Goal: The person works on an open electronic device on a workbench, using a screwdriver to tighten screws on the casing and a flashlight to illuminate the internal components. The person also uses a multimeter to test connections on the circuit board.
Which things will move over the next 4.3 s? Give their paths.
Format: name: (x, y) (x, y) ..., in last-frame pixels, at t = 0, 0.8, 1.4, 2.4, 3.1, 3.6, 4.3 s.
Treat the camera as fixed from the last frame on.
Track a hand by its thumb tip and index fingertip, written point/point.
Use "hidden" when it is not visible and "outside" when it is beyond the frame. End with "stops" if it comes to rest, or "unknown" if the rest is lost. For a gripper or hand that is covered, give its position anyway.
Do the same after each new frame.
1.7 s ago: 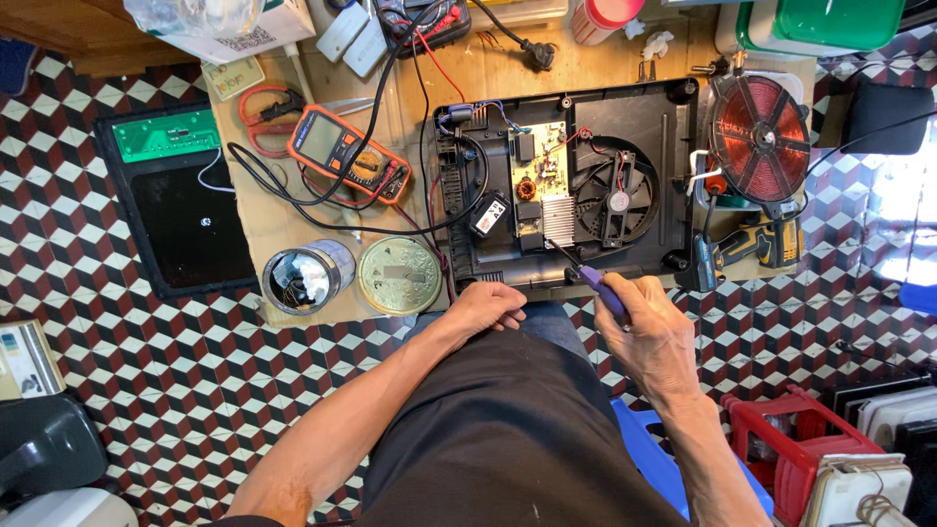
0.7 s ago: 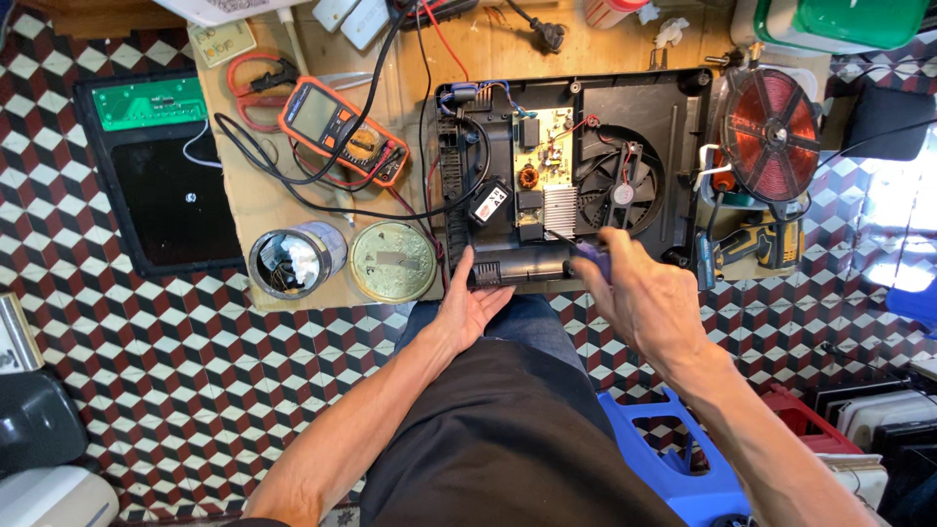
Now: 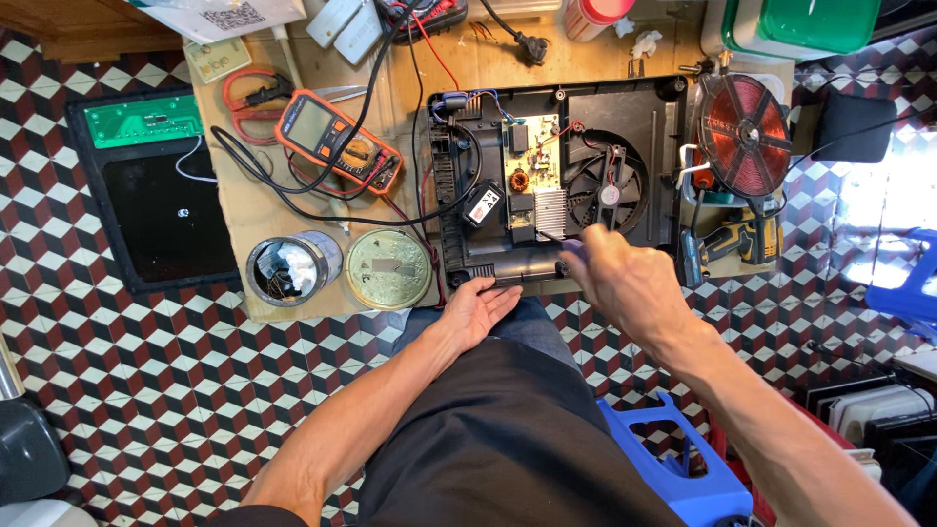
purple-handled screwdriver: (574, 247) (569, 250) (573, 243) (576, 245) (584, 248) (697, 124) (676, 88)
left hand: (489, 279)/(507, 282) (488, 275)/(506, 278) (489, 273)/(507, 276) (488, 271)/(506, 274) (489, 271)/(508, 279) (497, 268)/(514, 280) (487, 295)/(477, 290)
right hand: (566, 255)/(595, 250) (569, 266)/(589, 253) (571, 263)/(590, 248) (571, 264)/(591, 239) (575, 260)/(596, 231) (704, 138)/(728, 106) (679, 95)/(693, 55)

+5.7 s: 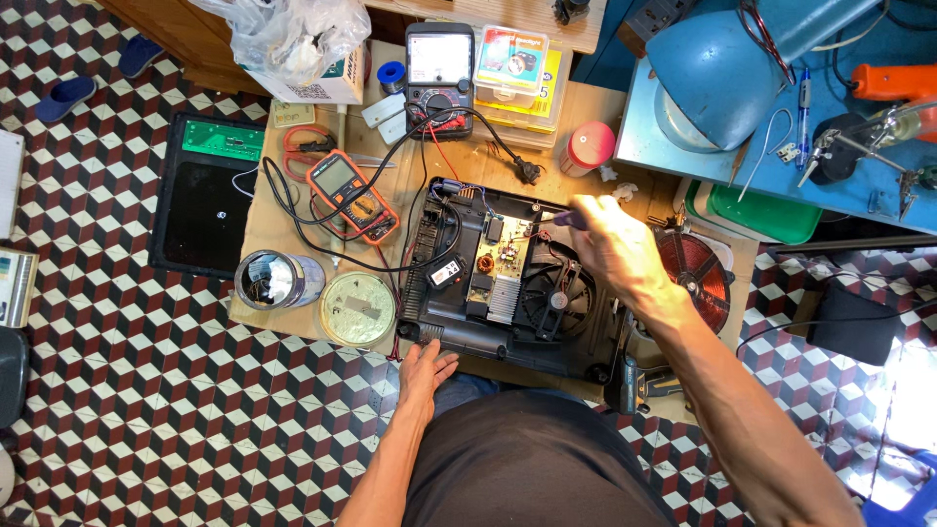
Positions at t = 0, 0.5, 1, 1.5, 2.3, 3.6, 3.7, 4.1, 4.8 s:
purple-handled screwdriver: (571, 218) (573, 206) (545, 211) (541, 206) (674, 215) hidden hidden hidden (704, 144)
black capacitor with white label: (444, 274) (444, 274) (444, 274) (444, 274) (444, 274) (436, 268) (426, 273) (342, 304) (323, 276)
left hand: (435, 342)/(438, 340) (435, 341)/(437, 338) (434, 339)/(438, 337) (436, 339)/(440, 338) (426, 321)/(436, 322) (443, 284)/(428, 246) (433, 289)/(421, 251) (347, 318)/(335, 291) (404, 270)/(406, 255)
right hand: (576, 230)/(573, 206) (581, 217)/(579, 193) (538, 224)/(554, 204) (531, 212)/(555, 199) (647, 264)/(632, 274) (608, 306)/(639, 289) (579, 321)/(601, 307) (502, 345)/(515, 332) (485, 325)/(492, 315)

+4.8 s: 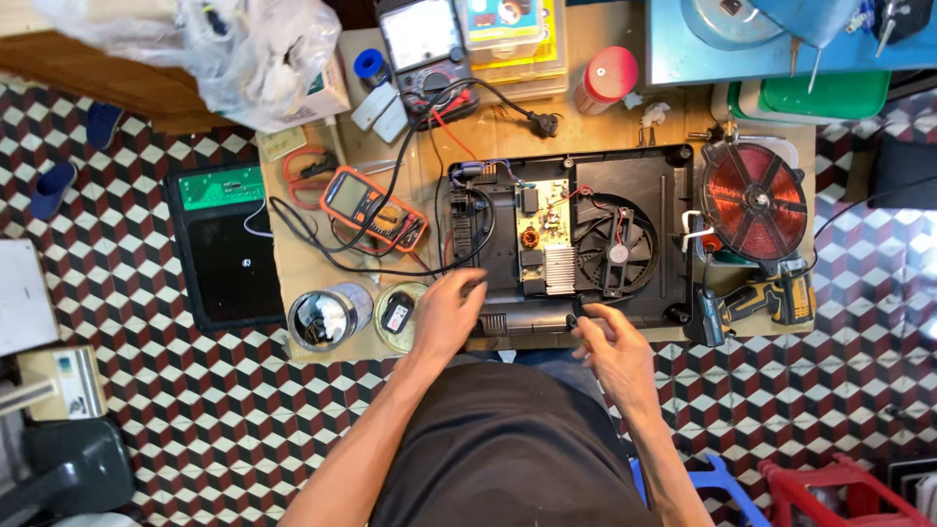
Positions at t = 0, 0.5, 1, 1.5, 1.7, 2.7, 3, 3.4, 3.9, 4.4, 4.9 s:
left hand: (479, 288)/(475, 271) (539, 227)/(533, 222) (534, 216)/(530, 219) (541, 222)/(537, 231) (543, 223)/(539, 226) (553, 218)/(549, 213) stops
right hand: (583, 322)/(584, 307) (578, 300)/(574, 290) (581, 290)/(579, 281) (569, 235)/(555, 240) (560, 228)/(550, 231) (568, 220)/(558, 223) (601, 261)/(590, 258) (597, 294)/(589, 290) (595, 305)/(588, 300) stops

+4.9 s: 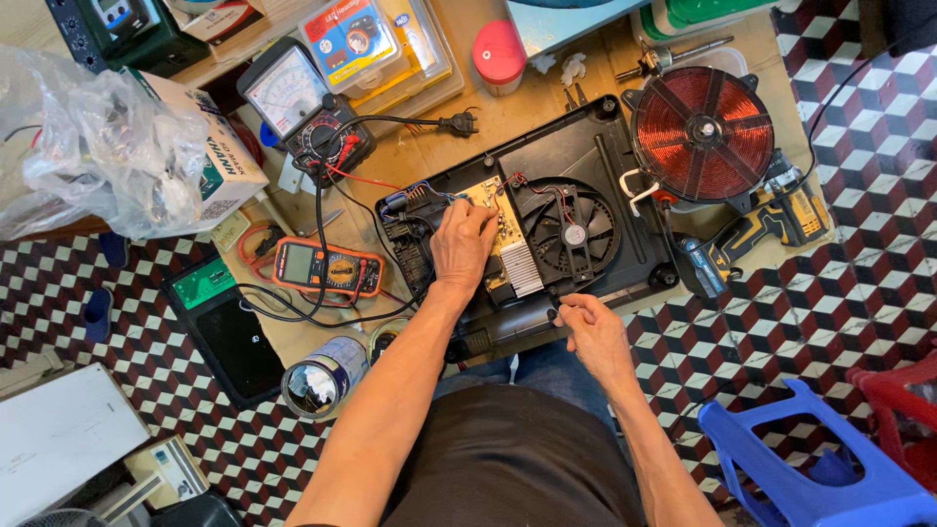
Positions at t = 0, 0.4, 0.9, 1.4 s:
left hand: (496, 219)/(490, 213) (452, 239)/(452, 222) (409, 326)/(422, 343) (442, 398)/(444, 394)
right hand: (563, 309)/(560, 302) (564, 320)/(560, 311) (556, 342)/(562, 361) (564, 375)/(565, 367)

